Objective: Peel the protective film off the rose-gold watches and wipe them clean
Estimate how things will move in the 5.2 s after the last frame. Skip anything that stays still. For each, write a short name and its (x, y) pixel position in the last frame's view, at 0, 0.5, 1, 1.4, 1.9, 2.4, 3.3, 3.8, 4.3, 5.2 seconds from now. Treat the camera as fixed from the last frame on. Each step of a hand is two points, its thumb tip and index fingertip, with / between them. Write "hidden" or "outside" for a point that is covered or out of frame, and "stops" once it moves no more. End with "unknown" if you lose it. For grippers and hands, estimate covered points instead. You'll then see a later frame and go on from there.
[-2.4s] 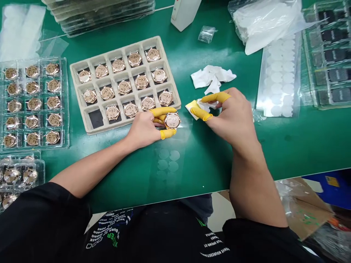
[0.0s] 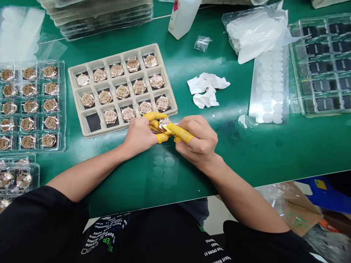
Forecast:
rose-gold watch case: (165, 125) (167, 125) (143, 102) (115, 112) (88, 122) stops
rose-gold watch case: (157, 81) (157, 81) (157, 81) (157, 81) (155, 86) (165, 116) (161, 120) (162, 123) stops
small yellow and white pad: (169, 129) (191, 120) (190, 117) stops
left hand: (167, 138)/(168, 119) (170, 137)/(170, 118) (174, 139)/(174, 125) unknown
right hand: (180, 133)/(168, 135) (191, 120)/(192, 104) (148, 102)/(149, 94) (101, 117)/(96, 119) (163, 87)/(160, 81) (159, 116)/(165, 101) unknown

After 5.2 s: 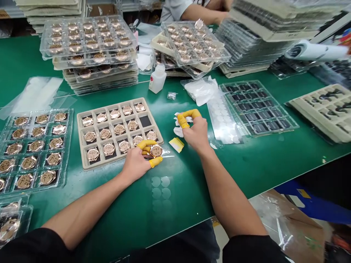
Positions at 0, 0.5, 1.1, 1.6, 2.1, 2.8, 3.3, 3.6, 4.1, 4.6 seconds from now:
white cleaning wipe: (175, 121) (175, 121) (190, 118) (187, 121) (208, 117) (206, 155) (205, 154) (203, 154) (217, 152) (210, 159)
right hand: (176, 119)/(179, 119) (182, 122)/(184, 113) (188, 119)/(195, 110) (183, 122)/(187, 118) (203, 114)/(207, 113) (207, 152)/(211, 146) (219, 153)/(220, 147) (209, 157)/(211, 155) (222, 149)/(222, 151) (214, 150)/(214, 150)

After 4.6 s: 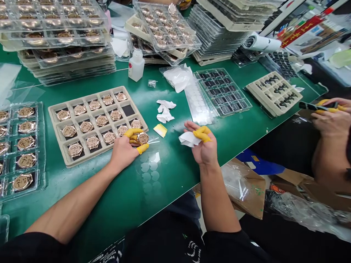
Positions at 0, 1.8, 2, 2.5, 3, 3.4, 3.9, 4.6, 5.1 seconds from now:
white cleaning wipe: (189, 139) (144, 41) (155, 121) (149, 135) (152, 135) (153, 137) (154, 136) (162, 123) (162, 122)
left hand: (147, 147)/(143, 133) (147, 148)/(146, 135) (148, 147)/(145, 133) (148, 148)/(145, 134) (147, 147)/(145, 134) (147, 148)/(145, 135) (147, 148)/(145, 134) (148, 145)/(142, 132) (148, 147)/(149, 138)
right hand: (192, 131)/(193, 131) (146, 51)/(142, 49) (146, 115)/(148, 112) (144, 137)/(145, 137) (147, 137)/(147, 137) (146, 137)/(145, 138) (147, 137)/(146, 138) (158, 124)/(157, 120) (150, 135)/(150, 124)

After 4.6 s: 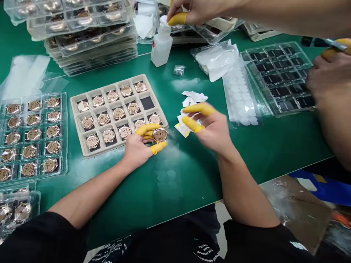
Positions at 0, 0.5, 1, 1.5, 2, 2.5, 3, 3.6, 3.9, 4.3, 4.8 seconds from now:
rose-gold watch case: (160, 135) (165, 143) (167, 144) (168, 146) (165, 140) stops
left hand: (165, 145)/(160, 128) (165, 147)/(168, 138) (168, 151)/(170, 138) (168, 152)/(171, 141) (169, 151)/(167, 134) stops
right hand: (181, 121)/(181, 116) (170, 134)/(171, 121) (171, 132)/(169, 127) (171, 135)/(169, 134) (181, 125)/(183, 125) (164, 138)/(168, 139) (167, 137)/(167, 138) (169, 133)/(170, 131) (186, 118)/(189, 125) (159, 144)/(164, 137) (166, 130)/(170, 140)

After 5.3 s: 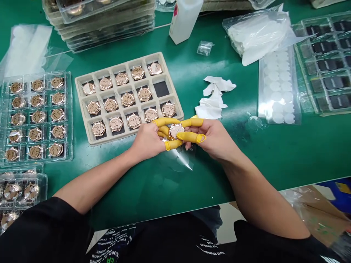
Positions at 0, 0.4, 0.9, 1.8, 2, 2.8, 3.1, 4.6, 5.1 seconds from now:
rose-gold watch case: (177, 131) (177, 133) (177, 132) (177, 132) (177, 133) (177, 133) (176, 133) (160, 90) (161, 90)
right hand: (174, 137)/(175, 131) (167, 143)/(174, 134) (177, 136)/(180, 133) (178, 136)/(179, 132) (177, 137)/(177, 131) (180, 136)/(179, 132) (179, 136)/(176, 131) (163, 90)/(159, 85) (163, 91)/(164, 85)

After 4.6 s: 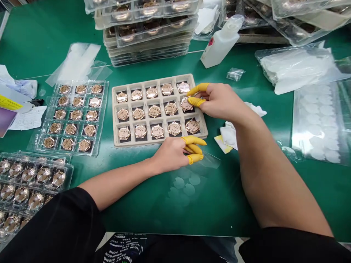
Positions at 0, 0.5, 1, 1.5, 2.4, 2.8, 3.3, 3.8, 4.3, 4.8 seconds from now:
rose-gold watch case: (171, 108) (171, 108) (172, 108) (206, 150) (204, 147) (204, 146) (200, 145) stops
white cleaning wipe: (229, 135) (229, 135) (229, 135) (229, 135) (239, 129) (282, 126) (222, 150) (227, 149) (223, 151) (228, 142)
left hand: (201, 159)/(206, 147) (202, 159)/(206, 147) (201, 159)/(206, 147) (207, 165)/(207, 140) (203, 160)/(205, 142) (203, 160)/(205, 141) (203, 158)/(204, 139) (202, 157)/(203, 137) (202, 157)/(204, 139) (200, 157)/(201, 139)
right hand: (191, 105)/(187, 100) (191, 106)/(192, 101) (174, 112)/(174, 105) (206, 152)/(207, 135) (237, 131)/(239, 128) (280, 116)/(279, 118) (207, 145)/(205, 145) (207, 144)/(205, 145) (209, 145)/(214, 146) (212, 137)/(219, 141)

